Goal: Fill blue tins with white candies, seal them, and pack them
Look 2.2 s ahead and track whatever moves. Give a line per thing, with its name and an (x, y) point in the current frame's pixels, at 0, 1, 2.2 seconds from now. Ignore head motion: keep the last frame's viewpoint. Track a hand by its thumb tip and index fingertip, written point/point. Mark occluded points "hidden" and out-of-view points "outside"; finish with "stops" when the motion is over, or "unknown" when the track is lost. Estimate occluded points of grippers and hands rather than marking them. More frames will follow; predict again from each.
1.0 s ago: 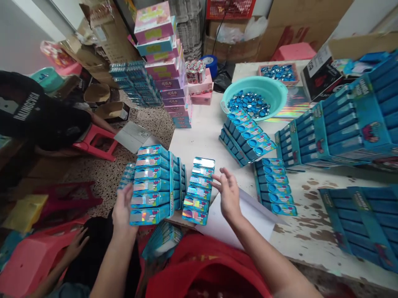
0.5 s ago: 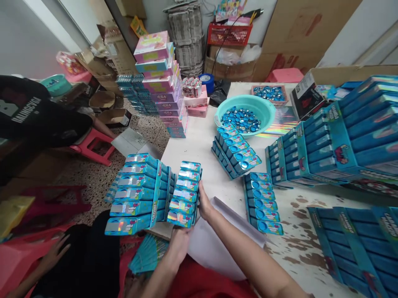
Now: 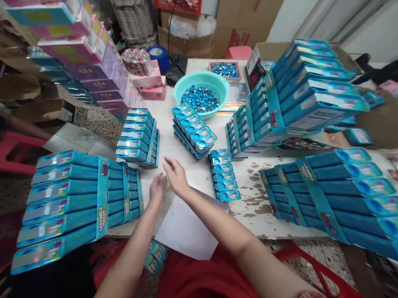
white slotted cardboard sheet: (188, 225) (237, 244) (227, 233)
left hand: (170, 178)/(166, 175) (210, 237)/(207, 226) unknown
right hand: (173, 177)/(169, 171) (248, 228)/(252, 231) (249, 197)/(245, 191)

